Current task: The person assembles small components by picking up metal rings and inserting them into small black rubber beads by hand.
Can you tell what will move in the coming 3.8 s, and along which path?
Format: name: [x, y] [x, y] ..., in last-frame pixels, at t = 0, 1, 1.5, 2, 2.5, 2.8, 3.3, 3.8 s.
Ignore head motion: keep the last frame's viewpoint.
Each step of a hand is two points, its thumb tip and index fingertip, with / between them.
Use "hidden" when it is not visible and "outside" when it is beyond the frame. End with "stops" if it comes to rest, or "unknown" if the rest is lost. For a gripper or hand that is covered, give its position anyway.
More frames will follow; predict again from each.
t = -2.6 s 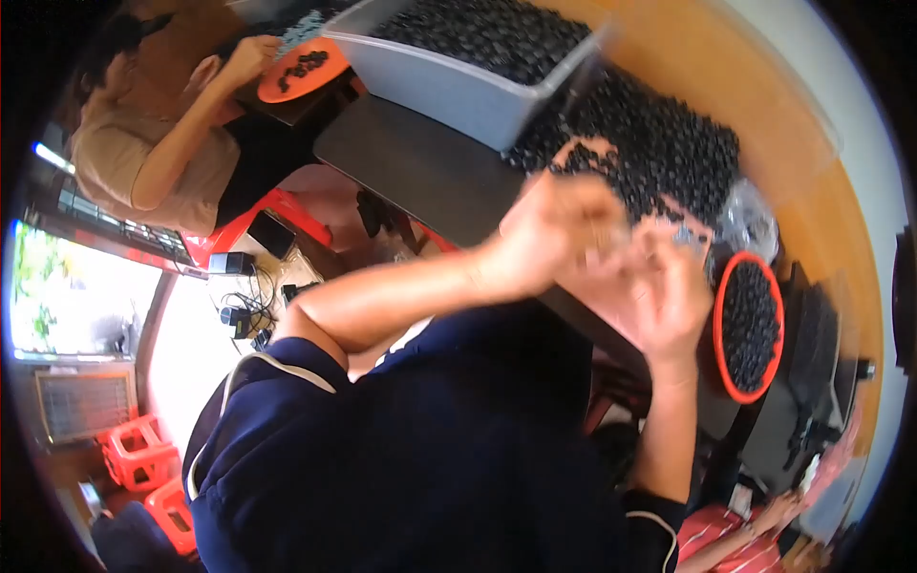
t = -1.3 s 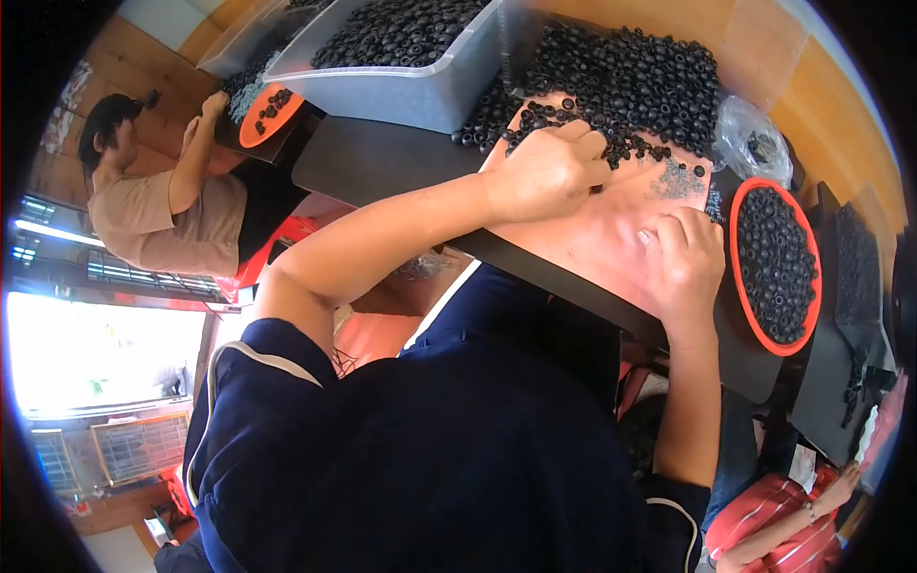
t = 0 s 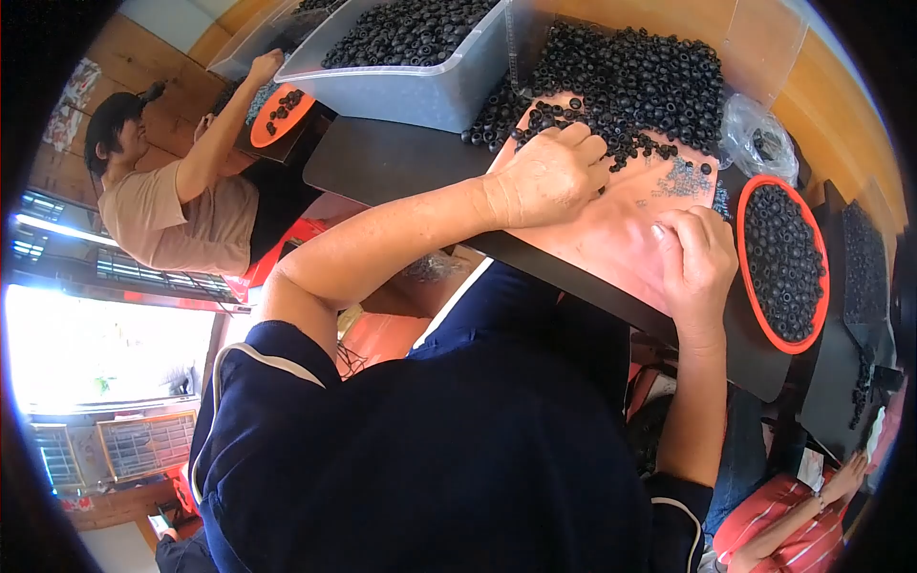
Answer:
small black rubber bead: hidden [601, 202] [591, 191] [549, 152] [551, 120] [562, 130] [594, 177] [597, 193]
small black insert piece: hidden hidden hidden hidden hidden hidden [605, 168] [602, 189]
left hand: [585, 191]/[584, 183] [592, 200]/[600, 209] [586, 192]/[590, 198] [542, 154]/[551, 154] [538, 122]/[551, 127] [551, 128]/[562, 134] [587, 183]/[595, 183] [591, 198]/[598, 196]
right hand: [661, 228]/[670, 223] [607, 211]/[608, 200] [625, 189]/[622, 178] [605, 163]/[599, 157] [521, 198]/[521, 191] [526, 211]/[526, 209] [614, 168]/[613, 170] [610, 189]/[613, 192]

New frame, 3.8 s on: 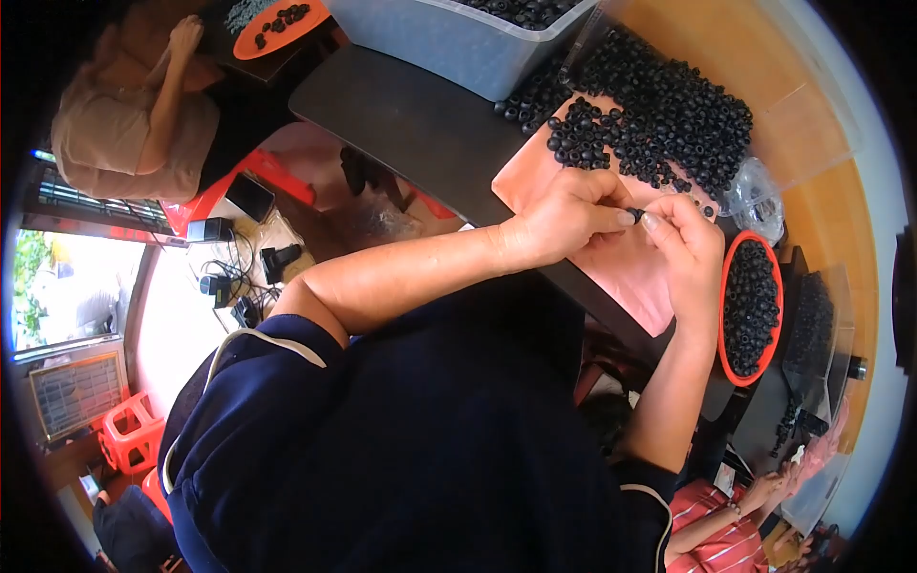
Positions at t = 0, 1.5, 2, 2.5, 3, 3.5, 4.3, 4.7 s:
small black rubber bead: [632, 215] [608, 159] [611, 172] [626, 202] [622, 207] stops
left hand: [627, 219]/[629, 217] [594, 156]/[602, 161] [602, 167]/[611, 177] [620, 205]/[622, 203] [618, 212]/[622, 210] [615, 215]/[620, 214] [617, 219]/[617, 218] [619, 211]/[617, 211]
right hand: [649, 218]/[650, 221] [559, 214]/[555, 211] [567, 229]/[569, 223] [644, 200]/[638, 187] [636, 207]/[633, 200] [641, 213]/[641, 208] [634, 216]/[642, 215] [621, 216]/[629, 218]

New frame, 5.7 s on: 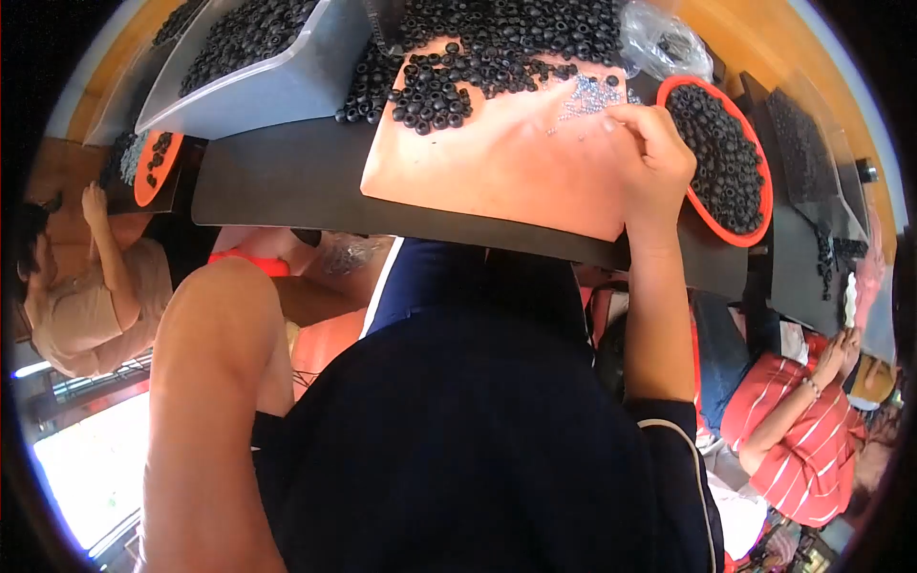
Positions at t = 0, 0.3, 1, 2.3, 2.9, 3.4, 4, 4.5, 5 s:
small black rubber bead: hidden hidden hidden hidden [538, 164] [505, 150] [498, 152] [502, 156] [437, 145]
left hand: outside [217, 4]/outside [256, 52]/[244, 33] [452, 124]/[448, 116] [534, 169]/[538, 162] [495, 149]/[508, 154] [488, 150]/[499, 155] [491, 157]/[503, 164] [423, 142]/[445, 151]
right hand: [610, 127]/[613, 117] [588, 133]/[593, 126] [570, 140]/[579, 130] [595, 147]/[600, 138] [547, 157]/[547, 143] [507, 160]/[497, 130] [499, 168]/[497, 135] [500, 166]/[497, 140] [455, 151]/[444, 133]

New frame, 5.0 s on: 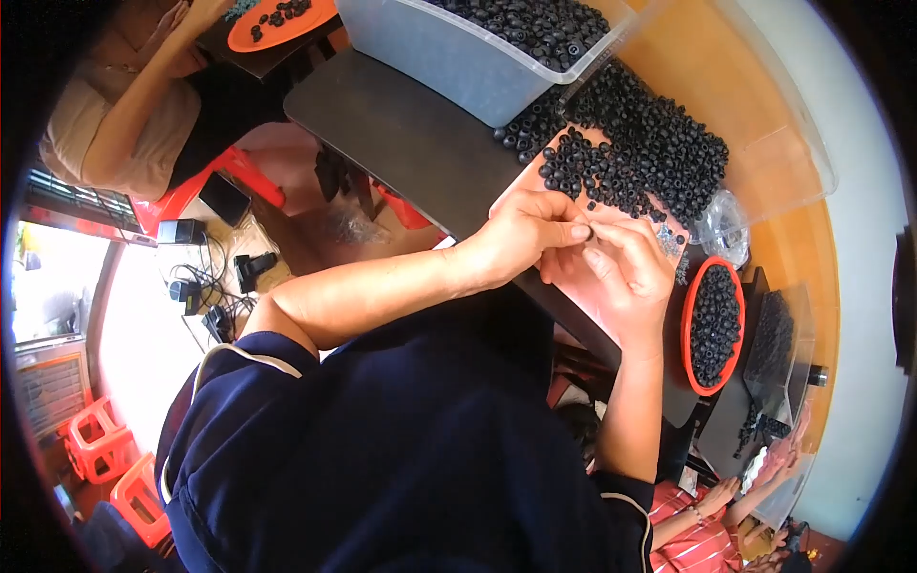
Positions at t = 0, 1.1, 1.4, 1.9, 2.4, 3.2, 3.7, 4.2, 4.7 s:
small black rubber bead: [589, 232] [631, 185] [626, 196] [631, 223] [630, 234] [628, 230] [615, 191] [613, 193] [629, 227]
left hand: [586, 225]/[587, 238] [624, 181]/[627, 189] [618, 191]/[622, 201] [625, 221]/[629, 225] [627, 234]/[626, 237] [624, 230]/[622, 232] [607, 188]/[609, 191] [605, 189]/[607, 196] [624, 226]/[623, 228]
right hand: [596, 244]/[602, 229] [580, 246]/[586, 242] [581, 261]/[588, 258] [655, 232]/[659, 224] [642, 233]/[638, 223] [646, 246]/[648, 235] [578, 246]/[581, 244] [591, 235]/[592, 228] [646, 227]/[645, 223]

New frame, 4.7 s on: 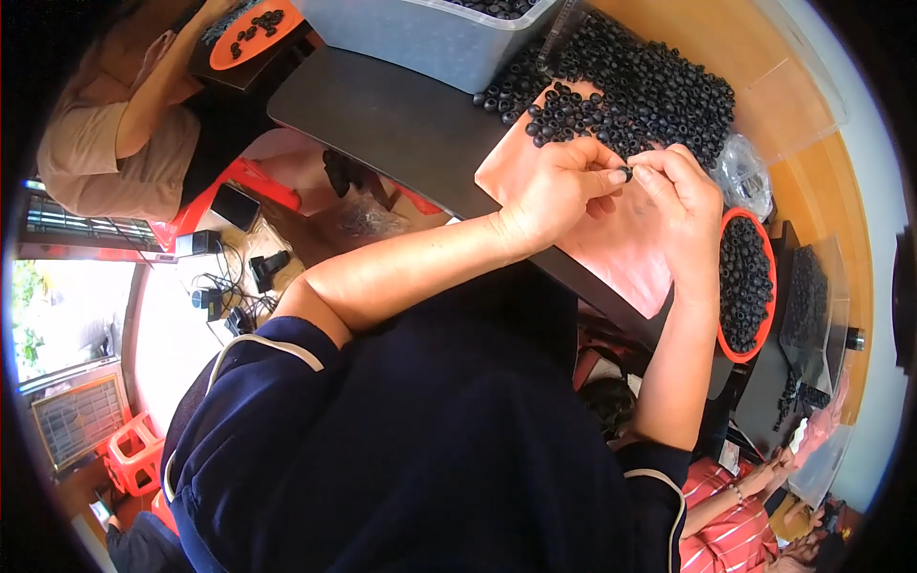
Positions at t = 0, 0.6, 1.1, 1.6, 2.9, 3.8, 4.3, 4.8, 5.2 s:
small black rubber bead: [626, 173] [629, 183] [629, 187] [629, 187] hidden [627, 194] hidden hidden hidden
right hand: [643, 170]/[642, 166] [640, 175]/[637, 178] [644, 185]/[646, 179] [641, 188]/[643, 180] [634, 200]/[643, 171] [633, 211]/[655, 204] [639, 208]/[654, 209] stops

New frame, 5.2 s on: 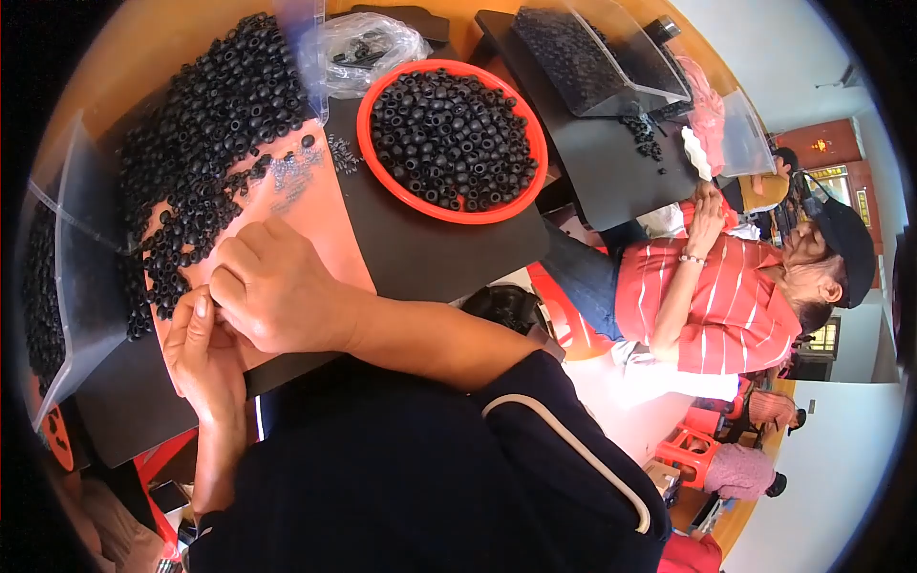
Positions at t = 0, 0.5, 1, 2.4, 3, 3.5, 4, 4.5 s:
left hand: [198, 297]/[218, 284] [198, 299]/[213, 286] [208, 302]/[220, 289] [190, 320]/[198, 318] [161, 359]/[153, 363] [195, 285]/[187, 278] [264, 263]/[259, 255] [246, 267]/[256, 257]
right hand: [225, 304]/[237, 292] [227, 310]/[238, 295] [232, 316]/[241, 298] [219, 306]/[200, 292] [275, 204]/[278, 188] [283, 210]/[285, 199] [285, 212]/[289, 203] [264, 246]/[251, 228]

